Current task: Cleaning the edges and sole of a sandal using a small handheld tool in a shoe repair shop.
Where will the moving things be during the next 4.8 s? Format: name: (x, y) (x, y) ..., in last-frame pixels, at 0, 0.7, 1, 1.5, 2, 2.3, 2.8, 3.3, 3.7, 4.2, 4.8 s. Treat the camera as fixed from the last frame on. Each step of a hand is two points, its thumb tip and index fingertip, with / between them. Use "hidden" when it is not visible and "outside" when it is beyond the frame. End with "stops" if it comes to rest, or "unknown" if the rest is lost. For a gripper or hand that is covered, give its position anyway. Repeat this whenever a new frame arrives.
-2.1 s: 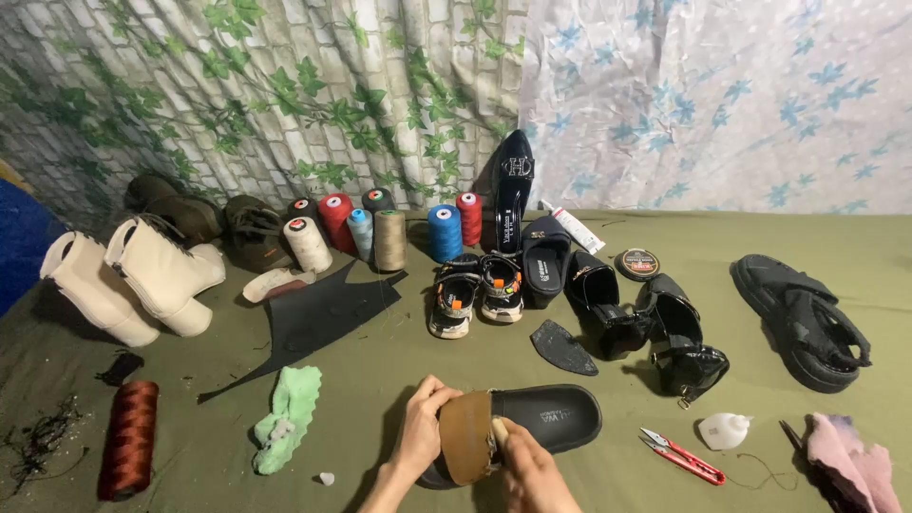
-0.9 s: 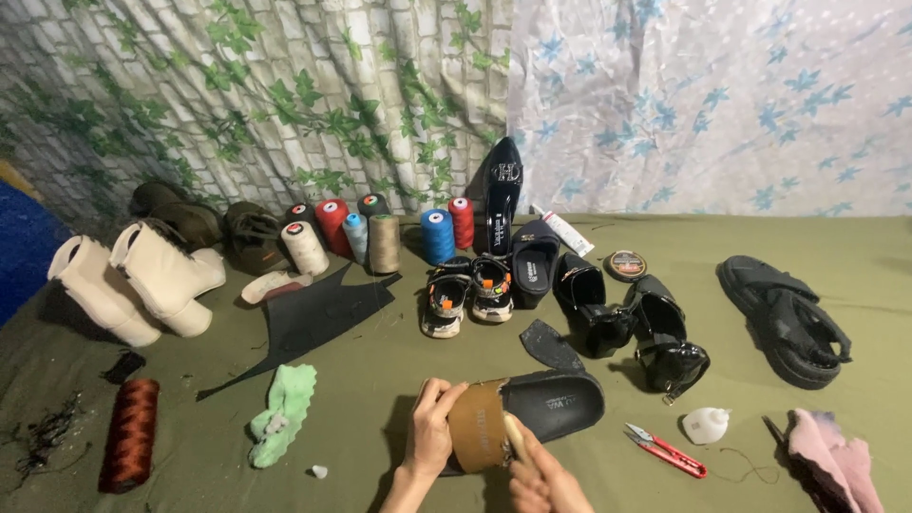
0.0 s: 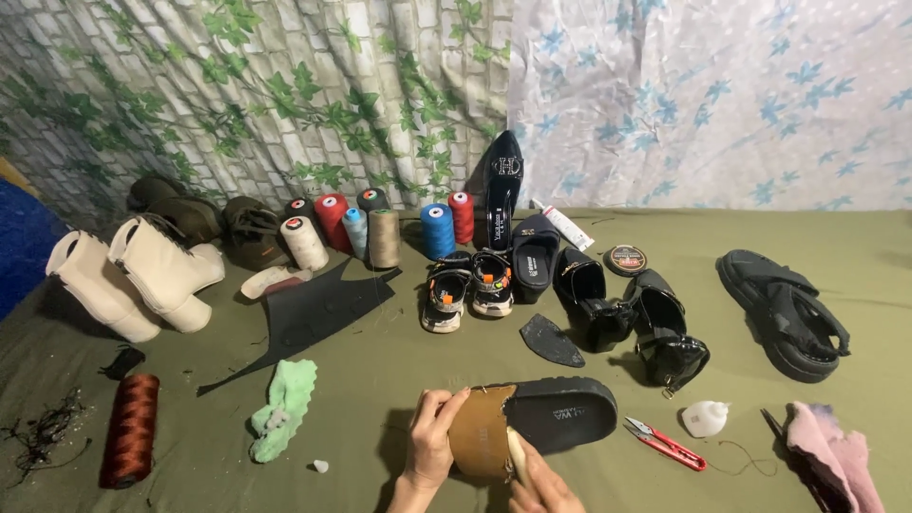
black slide sandal with tan strap: (520, 423) (515, 415) (499, 377) (497, 379) (493, 382) (494, 382) (493, 379) (495, 384) stops
wooden-handled awl: (519, 459) (521, 451) (506, 418) (511, 414) (504, 409) (503, 406) (501, 403) (513, 409) stops
left hand: (450, 403)/(463, 388) (447, 400)/(459, 385) (430, 365)/(445, 352) (432, 365)/(445, 353) (434, 369)/(444, 354) (431, 369)/(445, 355) (434, 369)/(444, 355) stops
right hand: (527, 462)/(521, 453) (531, 449)/(513, 422) (498, 416)/(502, 393) (512, 401)/(526, 437) (501, 417)/(507, 409) (507, 401)/(511, 427) (497, 420)/(509, 410) (518, 403)/(516, 430) (505, 424)/(522, 420) (522, 408)/(531, 441) (517, 417)/(529, 433)

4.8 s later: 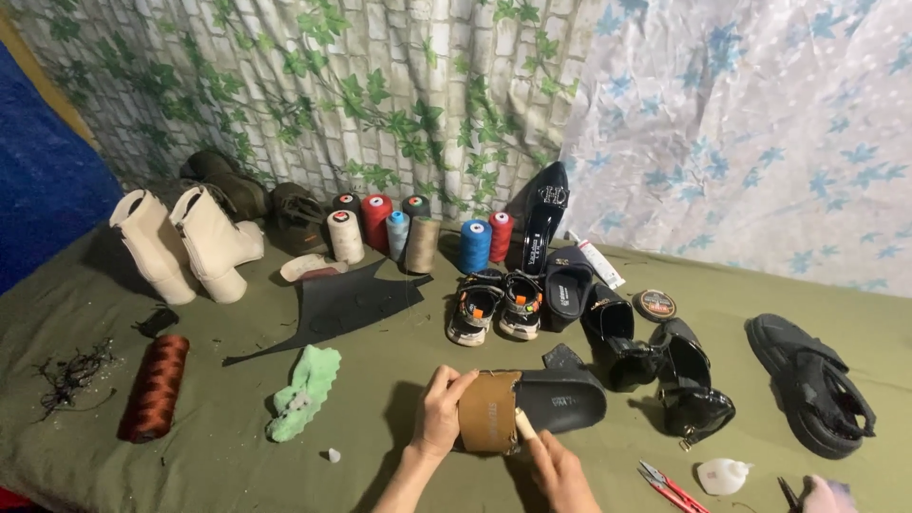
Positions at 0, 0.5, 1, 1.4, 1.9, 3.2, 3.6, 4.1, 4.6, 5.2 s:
black slide sandal with tan strap: (519, 408) (517, 406) (521, 406) (518, 408) (521, 409) (521, 418) (525, 414) (535, 415) stops
left hand: (463, 382)/(474, 369) (459, 384)/(470, 369) (456, 385)/(471, 371) (455, 385)/(471, 371) (456, 385)/(474, 372) (464, 388)/(468, 368) (522, 432)/(487, 386) (535, 419)/(474, 361) (527, 404)/(484, 368) (505, 406)/(484, 373)
right hand: (531, 439)/(541, 458) (525, 444)/(529, 451) (530, 440)/(527, 468) (524, 449)/(540, 465) (539, 439)/(534, 472) (529, 452)/(545, 472) (527, 446)/(541, 469) (528, 435)/(542, 449) (522, 429)/(527, 410) (520, 431)/(525, 410)

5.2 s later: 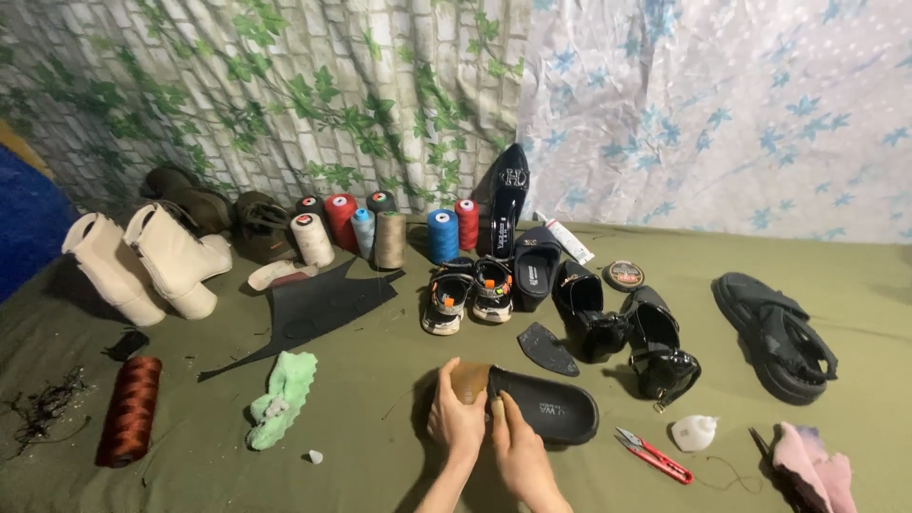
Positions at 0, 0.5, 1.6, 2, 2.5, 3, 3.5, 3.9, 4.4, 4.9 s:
black slide sandal with tan strap: (510, 400) (510, 400) (503, 368) (500, 373) (501, 378) (500, 378) (500, 379) (499, 379) (479, 390) (478, 393)
wooden-handled awl: (499, 418) (500, 417) (536, 404) (525, 412) (585, 397) (586, 433) stops
left hand: (481, 391)/(458, 361) (482, 387)/(458, 361) (481, 383)/(442, 352) (463, 391)/(432, 351) (472, 395)/(438, 355) (471, 397)/(437, 358) (478, 398)/(441, 361) (484, 399)/(448, 361) (484, 407)/(444, 357) (496, 408)/(453, 348)
right hand: (496, 414)/(501, 393) (496, 404)/(488, 399) (536, 418)/(541, 384) (524, 423)/(521, 398) (578, 415)/(596, 383) (504, 380)/(502, 373) (493, 372)/(488, 365) (496, 372)/(492, 372) (489, 380)/(482, 382) (495, 378)/(492, 385)

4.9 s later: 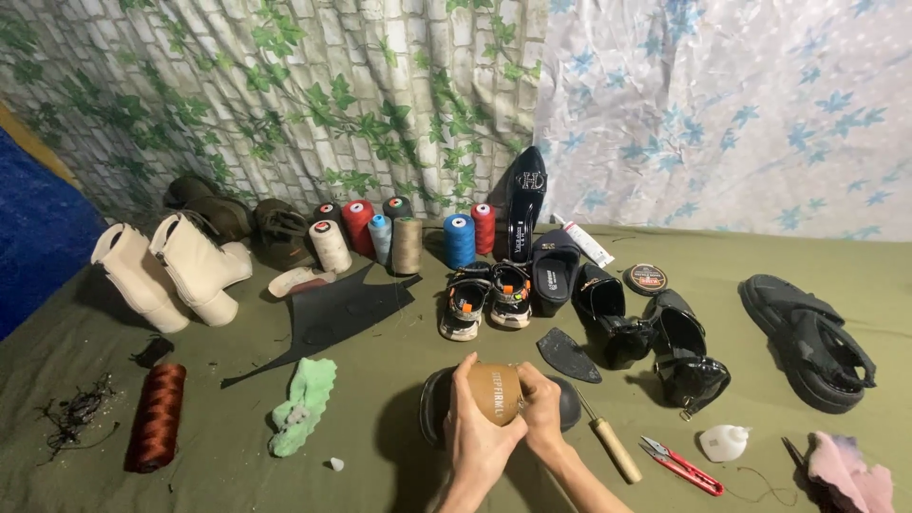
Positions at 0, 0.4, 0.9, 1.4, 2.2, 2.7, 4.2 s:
right hand: (515, 386)/(513, 393) (510, 380)/(505, 390) (514, 382)/(498, 383) (504, 395)/(499, 390) (518, 391)/(512, 397) (502, 397)/(496, 391) (506, 386)/(500, 389)

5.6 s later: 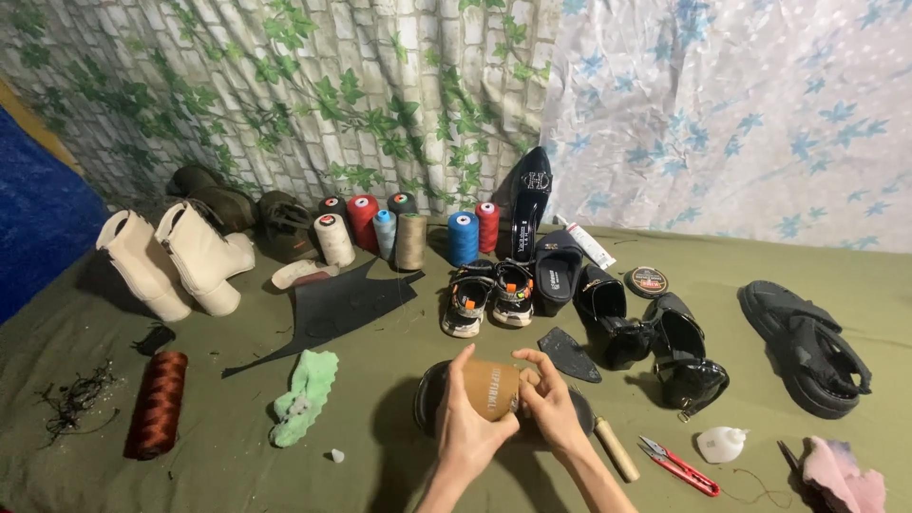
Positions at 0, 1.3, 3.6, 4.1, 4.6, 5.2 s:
black slide sandal with tan strap: (502, 399) (495, 394) (494, 361) (483, 365) (495, 389) (501, 394)
left hand: (510, 420)/(472, 349) (503, 417)/(464, 345) (452, 382)/(404, 331) (481, 409)/(429, 358) (494, 444)/(485, 435) (473, 416)/(462, 418)
right hand: (518, 382)/(514, 359) (514, 380)/(515, 393) unknown

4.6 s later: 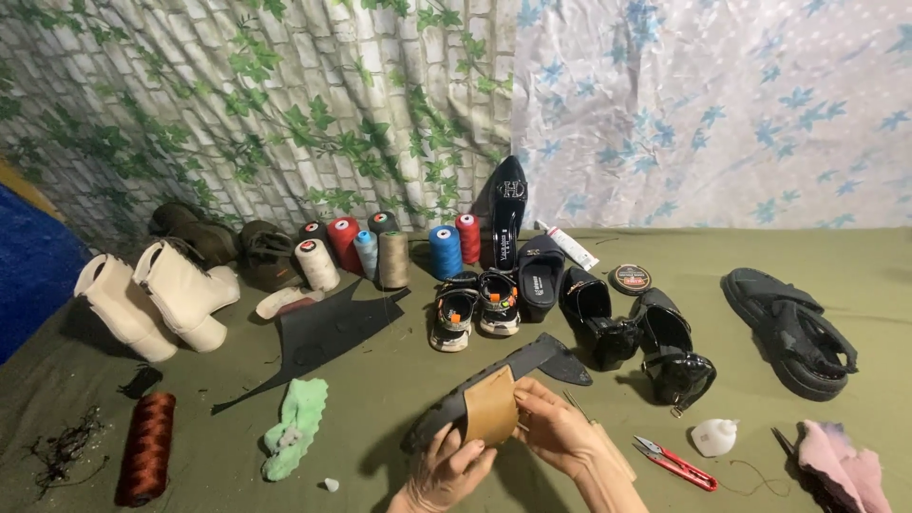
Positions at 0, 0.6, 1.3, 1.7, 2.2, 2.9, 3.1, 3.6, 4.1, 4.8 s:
black slide sandal with tan strap: (484, 399) (492, 404) (497, 406) (498, 408) (499, 410) (498, 410) (499, 410) (499, 408) (501, 401) (494, 366)
wooden-handled awl: (606, 447) (606, 447) (606, 447) (606, 447) (606, 447) (606, 447) (606, 447) (598, 429) (609, 428) (610, 432)
left hand: (489, 455)/(477, 447) (464, 429)/(453, 431) (459, 433)/(450, 440) (457, 431)/(454, 432) (465, 434)/(466, 444) (467, 432)/(464, 449) (468, 431)/(464, 449) (481, 422)/(478, 428) (474, 398)/(466, 406) (431, 365)/(456, 366)
right hand: (516, 397)/(518, 393) (506, 402)/(500, 393) (492, 414)/(489, 420) (497, 408)/(487, 412) (495, 403)/(497, 421) (488, 400)/(485, 414) (488, 409)/(482, 423) (584, 434)/(599, 420) (604, 436)/(613, 425) (602, 433)/(611, 419)

